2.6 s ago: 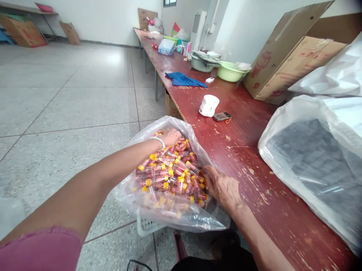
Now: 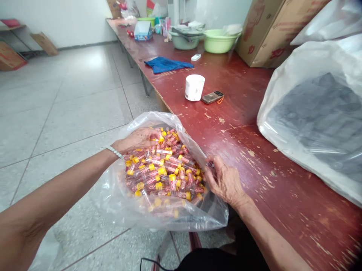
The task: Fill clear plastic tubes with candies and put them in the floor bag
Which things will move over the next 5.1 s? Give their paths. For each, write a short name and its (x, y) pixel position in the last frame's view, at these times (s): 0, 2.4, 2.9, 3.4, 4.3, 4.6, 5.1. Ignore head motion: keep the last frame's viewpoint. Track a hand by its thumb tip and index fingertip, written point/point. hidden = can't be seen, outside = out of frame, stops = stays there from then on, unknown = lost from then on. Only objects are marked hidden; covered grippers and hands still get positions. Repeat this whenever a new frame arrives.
clear plastic tube: hidden (219, 166) (221, 159) stops
right hand: (207, 168)/(206, 163) (213, 166)/(214, 167) (214, 159)/(223, 150) (214, 158)/(217, 154) stops

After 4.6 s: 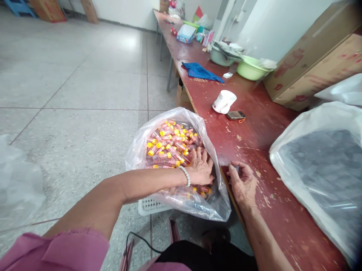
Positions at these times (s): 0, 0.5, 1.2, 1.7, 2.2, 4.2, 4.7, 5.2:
left hand: (214, 178)/(211, 159) (212, 186)/(215, 177) (213, 187)/(214, 181) (208, 169)/(208, 165) (187, 149)/(185, 147) (188, 136)/(192, 137) (203, 124)/(201, 122) unknown

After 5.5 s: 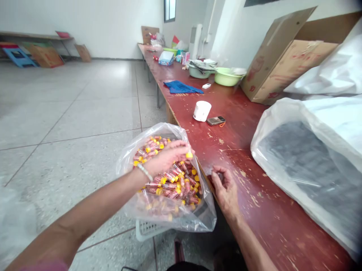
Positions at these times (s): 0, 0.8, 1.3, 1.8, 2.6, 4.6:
clear plastic tube: (219, 177) (276, 250) outside outside outside hidden
red candy with yellow cap: (187, 154) (292, 238) outside outside outside hidden
left hand: (192, 150)/(191, 149) outside/(305, 262) outside outside outside (177, 174)/(182, 164)
right hand: (213, 175)/(214, 171) (303, 239)/(284, 220) outside outside outside/(314, 266) (273, 252)/(273, 239)

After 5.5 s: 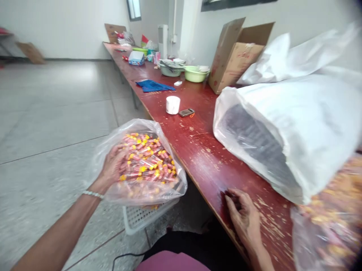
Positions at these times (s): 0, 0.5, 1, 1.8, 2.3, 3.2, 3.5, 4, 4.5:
bunch of clear plastic tubes: hidden hidden (258, 160) (237, 175) (232, 176) (246, 182) (247, 185) (228, 180) (220, 177)
right hand: (228, 196)/(227, 192) (257, 155)/(261, 147) (258, 162)/(259, 152) (259, 178)/(262, 174) (235, 185)/(235, 177) (246, 184)/(245, 176) (243, 184)/(242, 179) (290, 205)/(295, 201) (290, 205)/(286, 198)

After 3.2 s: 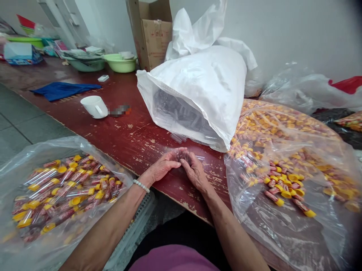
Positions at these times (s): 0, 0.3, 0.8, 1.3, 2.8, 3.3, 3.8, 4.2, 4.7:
bunch of clear plastic tubes: (181, 158) (183, 160) (173, 162) (165, 164) (192, 162) (183, 157) (184, 161) (184, 162) (183, 163)
left hand: (180, 165)/(186, 149) (182, 162)/(187, 147) (170, 167)/(180, 155) (173, 163)/(161, 148) (176, 148)/(176, 143) (186, 161)/(187, 149) (191, 176)/(190, 154) (191, 173)/(189, 155) (188, 174)/(187, 156)
right hand: (182, 160)/(182, 153) (181, 161)/(180, 156) (215, 159)/(217, 154) (213, 159)/(213, 155) (198, 164)/(197, 158) (181, 156)/(186, 146) (181, 164)/(190, 148) (181, 167)/(194, 147) (180, 171)/(192, 149)

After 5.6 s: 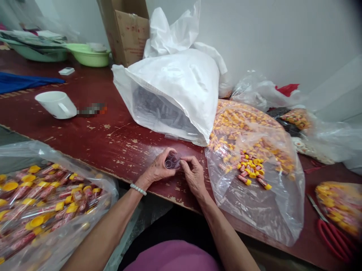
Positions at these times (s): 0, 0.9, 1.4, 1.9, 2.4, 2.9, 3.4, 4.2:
bunch of clear plastic tubes: (172, 161) (191, 170) stops
red candy with yellow cap: (244, 180) (236, 174) (201, 168) (199, 167) stops
red candy with yellow cap: (264, 184) (264, 184) (264, 184) (248, 180) (226, 175) (212, 173) (198, 173) (200, 173)
left hand: (176, 168)/(175, 154) (197, 181)/(196, 167) stops
right hand: (183, 160)/(181, 160) (236, 177)/(234, 171) (219, 173)/(210, 163) (256, 175)/(250, 166) (233, 179)/(228, 170) (217, 178)/(207, 169) (209, 184)/(198, 175) (222, 175)/(217, 169)

